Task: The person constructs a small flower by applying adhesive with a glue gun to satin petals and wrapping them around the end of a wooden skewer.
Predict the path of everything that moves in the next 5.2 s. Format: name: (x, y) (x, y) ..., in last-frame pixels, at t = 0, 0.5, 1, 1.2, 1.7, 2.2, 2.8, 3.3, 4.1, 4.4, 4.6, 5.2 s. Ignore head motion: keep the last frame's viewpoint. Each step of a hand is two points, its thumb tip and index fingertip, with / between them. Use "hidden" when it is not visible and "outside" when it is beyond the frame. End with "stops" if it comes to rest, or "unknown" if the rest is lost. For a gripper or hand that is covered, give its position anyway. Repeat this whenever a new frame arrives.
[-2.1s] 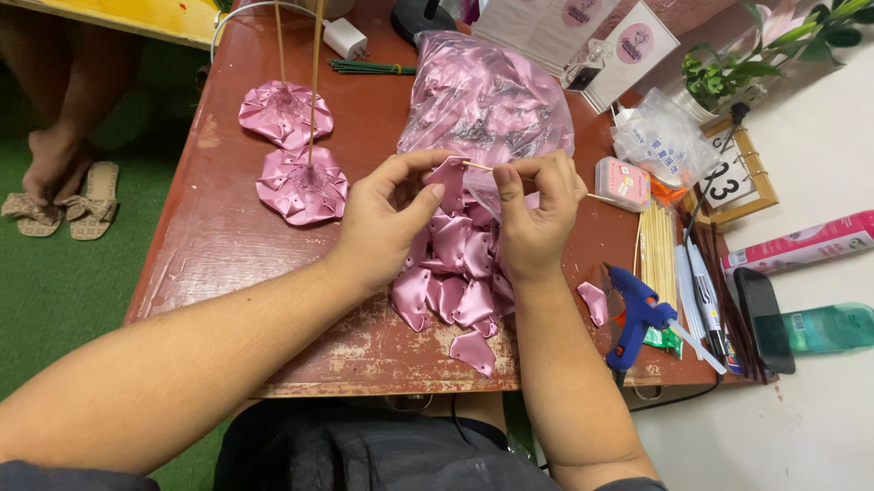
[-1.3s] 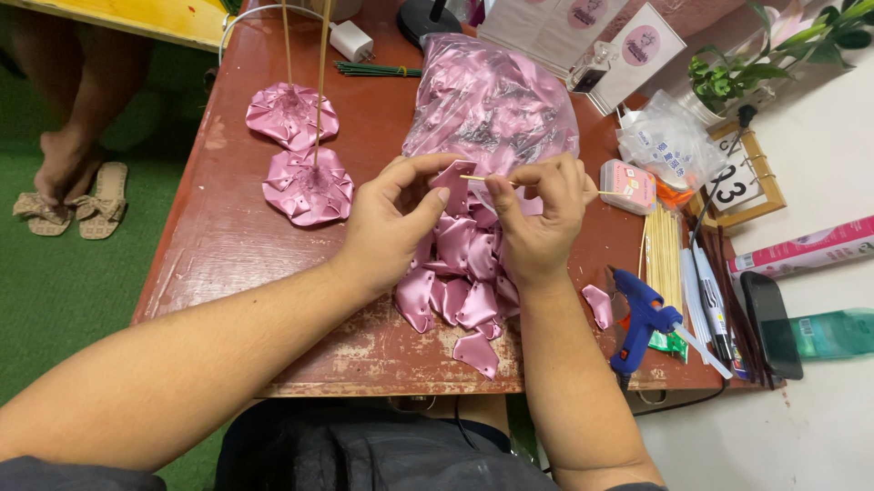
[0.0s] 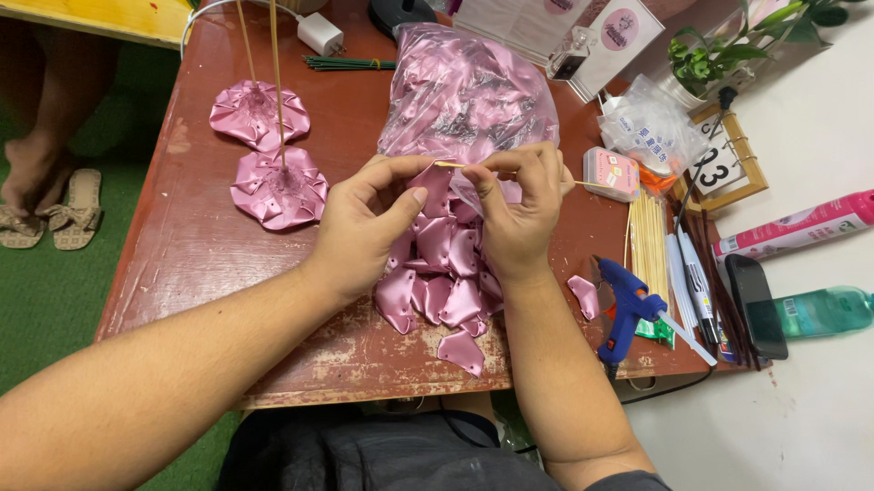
pink satin petal: (433, 188) (432, 188) (425, 187) (424, 187) (426, 191) (429, 189) (432, 218) (447, 220) (436, 186) (463, 176) (473, 171) (442, 166)
wooden skewer: (526, 176) (535, 173) (522, 175) (522, 173) (523, 172) (526, 175) (513, 180) (524, 184) (502, 183) (533, 172) (539, 160) (529, 163)
left hand: (423, 189)/(434, 160) (420, 193)/(433, 161) (415, 191)/(428, 157) (413, 192)/(428, 157) (415, 193)/(431, 158) (415, 188)/(433, 158) (431, 186)/(439, 172) (442, 196)/(439, 184) (435, 194)/(420, 191) (462, 178)/(453, 170) (462, 174)/(462, 163) (446, 182)/(432, 182)
right hand: (465, 164)/(482, 169) (479, 154)/(496, 158) (465, 168)/(473, 160) (461, 169)/(470, 162) (459, 169)/(467, 161) (462, 170)/(469, 165) (457, 185)/(463, 177) (451, 191)/(459, 182) (453, 189)/(455, 179) (490, 172)/(481, 167) (501, 165)/(490, 161) (476, 174)/(466, 169)

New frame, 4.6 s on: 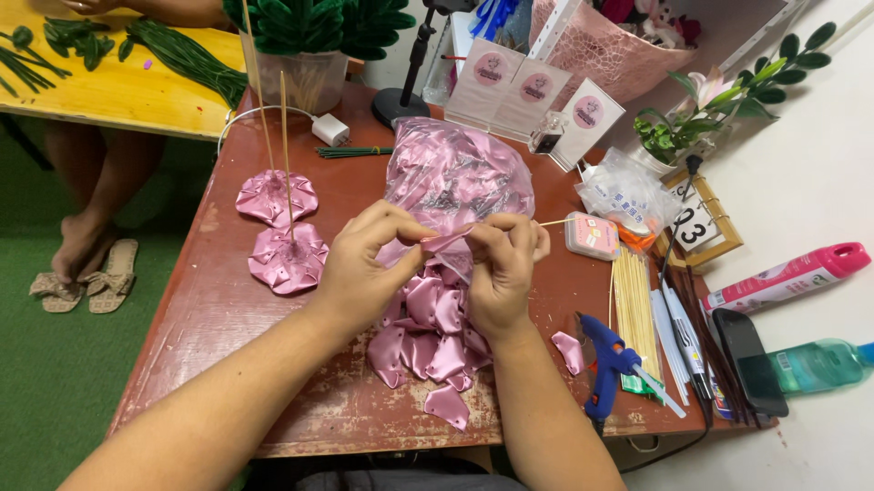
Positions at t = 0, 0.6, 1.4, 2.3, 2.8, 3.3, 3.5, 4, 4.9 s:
pink satin petal: (445, 241) (418, 238) (420, 237) (436, 273) (444, 301) (468, 288) (474, 284) (427, 279) (422, 294)
wooden skewer: (503, 230) (492, 233) (494, 245) (490, 243) (488, 252) (521, 249) (531, 249) (501, 240) (504, 233)
left hand: (434, 244)/(434, 236) (422, 251)/(410, 251) (427, 256)/(417, 252) (427, 271)/(423, 262) (423, 272)/(430, 245) (388, 228)/(394, 269) (403, 234)/(415, 239) (382, 217)/(387, 254) (414, 260)/(411, 272)
right hand: (471, 235)/(461, 232) (449, 243)/(440, 239) (437, 251)/(438, 244) (444, 259)/(444, 255) (459, 259)/(455, 260) (487, 250)/(486, 247) (495, 248)/(495, 244) (451, 247)/(449, 242) (440, 253)/(435, 251)

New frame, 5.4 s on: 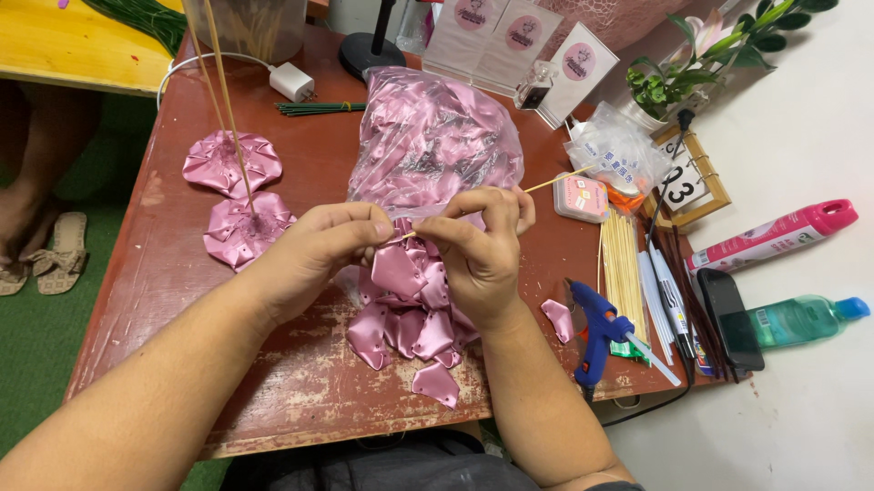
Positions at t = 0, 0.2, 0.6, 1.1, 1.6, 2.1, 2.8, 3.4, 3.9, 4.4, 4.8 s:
wooden skewer: (489, 205) (489, 204) (483, 199) (486, 190) (489, 194) (489, 196) (506, 186) (500, 214) (504, 219) (485, 220) (515, 176)
left hand: (389, 229)/(392, 244) (393, 240)/(394, 253) (390, 239)/(388, 250) (394, 239)/(395, 247) (395, 243)/(396, 250) (400, 248)/(398, 256) (408, 254)/(402, 253) (404, 258)/(386, 253) (403, 251)/(390, 248) (406, 246)/(400, 254) (398, 243)/(395, 246)

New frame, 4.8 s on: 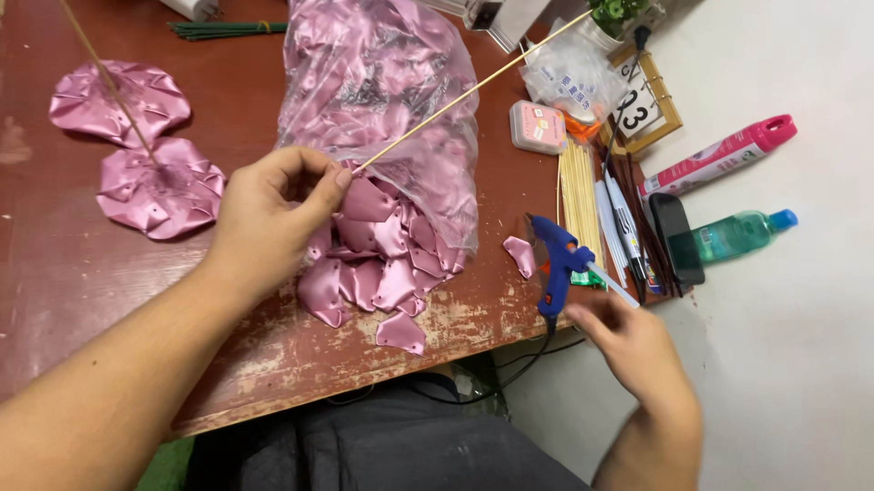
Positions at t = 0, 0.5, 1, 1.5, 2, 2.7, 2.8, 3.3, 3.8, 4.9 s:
pink satin petal: (366, 200) (374, 214) (385, 233) (385, 235) (379, 229) (381, 223) (381, 226) (370, 213) (357, 196) (328, 179)
wooden skewer: (472, 91) (475, 120) (498, 146) (499, 155) (498, 145) (507, 127) (509, 124) (492, 110) (469, 75) (386, 211)
blue glue gun: (561, 256) (544, 250) (457, 260) (452, 262) (457, 273) (475, 259) (536, 234) (562, 239) stops
left hand: (347, 178)/(343, 181) (359, 194)/(354, 199) (375, 205)/(370, 214) (377, 208)/(371, 216) (374, 201)/(369, 211) (371, 197)/(366, 204) (368, 199)/(363, 207) (355, 191)/(352, 192) (339, 172)/(338, 176) (330, 163)/(343, 148)
right hand: (570, 311)/(574, 312) (524, 266)/(550, 245) (454, 280)/(451, 272) (448, 280)/(452, 278) (449, 288)/(452, 279) (459, 282)/(469, 266) (514, 247)/(532, 229) (548, 246)/(564, 252) (515, 338)/(524, 333) (380, 192)/(362, 185)

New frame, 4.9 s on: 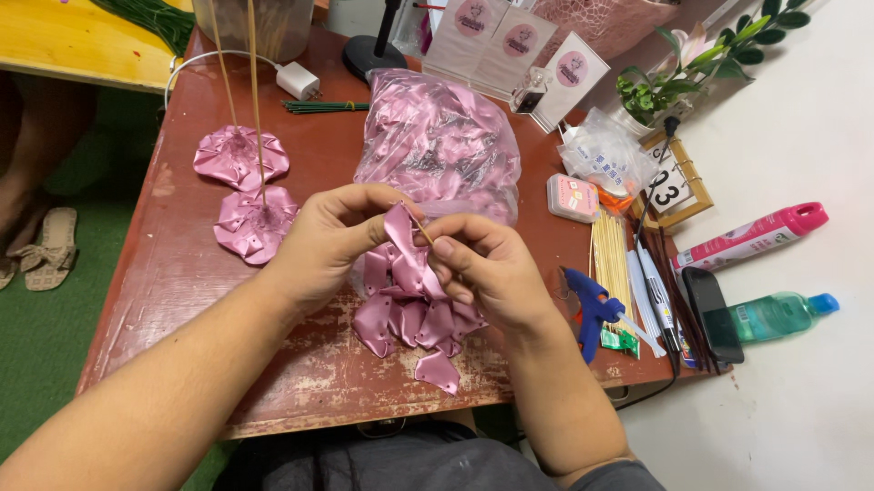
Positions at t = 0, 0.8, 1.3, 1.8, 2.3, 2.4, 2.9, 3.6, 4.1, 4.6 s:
pink satin petal: (400, 229) (397, 234) (394, 228) (415, 188) (421, 189) (420, 188) (420, 188) (413, 189) stops
wooden skewer: (444, 259) (434, 260) (429, 253) (463, 226) (470, 222) (471, 221) (480, 227) (485, 229) stops
left hand: (406, 217)/(416, 206) (407, 219)/(414, 214) (402, 216)/(408, 206) (413, 229)/(431, 196) (417, 242)/(436, 198) (416, 241)/(434, 196) (416, 240)/(441, 192) (408, 243)/(439, 191) stops
right hand: (440, 244)/(426, 237) (428, 242)/(427, 227) (428, 241)/(414, 233) (455, 212)/(450, 195) (453, 211)/(450, 194) (454, 211)/(449, 194) (456, 211)/(454, 193) (453, 213)/(452, 195) (453, 214)/(451, 200) (451, 214)/(450, 205)

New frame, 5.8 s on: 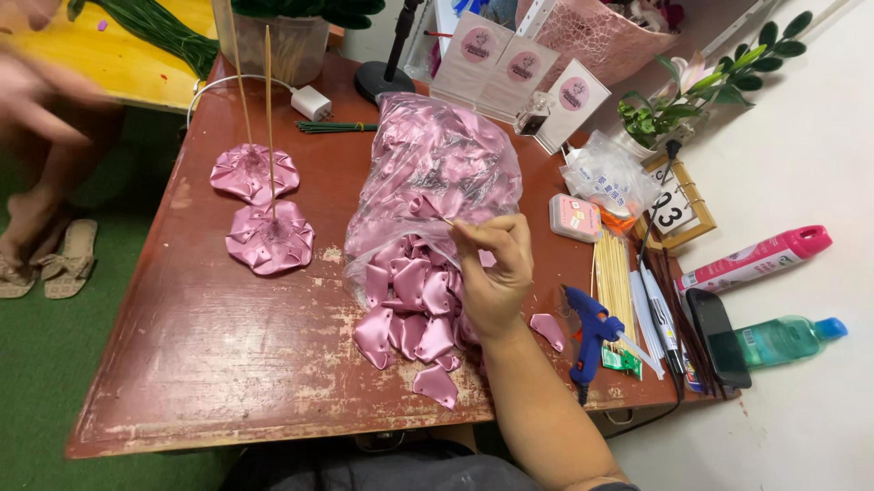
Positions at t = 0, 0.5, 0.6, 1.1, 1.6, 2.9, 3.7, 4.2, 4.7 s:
pink satin petal: (425, 207) (422, 205) (416, 206) (422, 207) (427, 233) (413, 276) (461, 298) (452, 260) (425, 156)
wooden skewer: (483, 244) (482, 244) (480, 244) (480, 245) (479, 257) (465, 281) (476, 287) (464, 271) (410, 236)
right hand: (452, 225)/(457, 222) (445, 223)/(448, 216) (444, 224)/(445, 216) (447, 236)/(455, 230) (453, 236)/(457, 233) (435, 277)/(440, 270) (456, 293)/(473, 293) (464, 274)/(473, 267) (773, 420)/(805, 391)

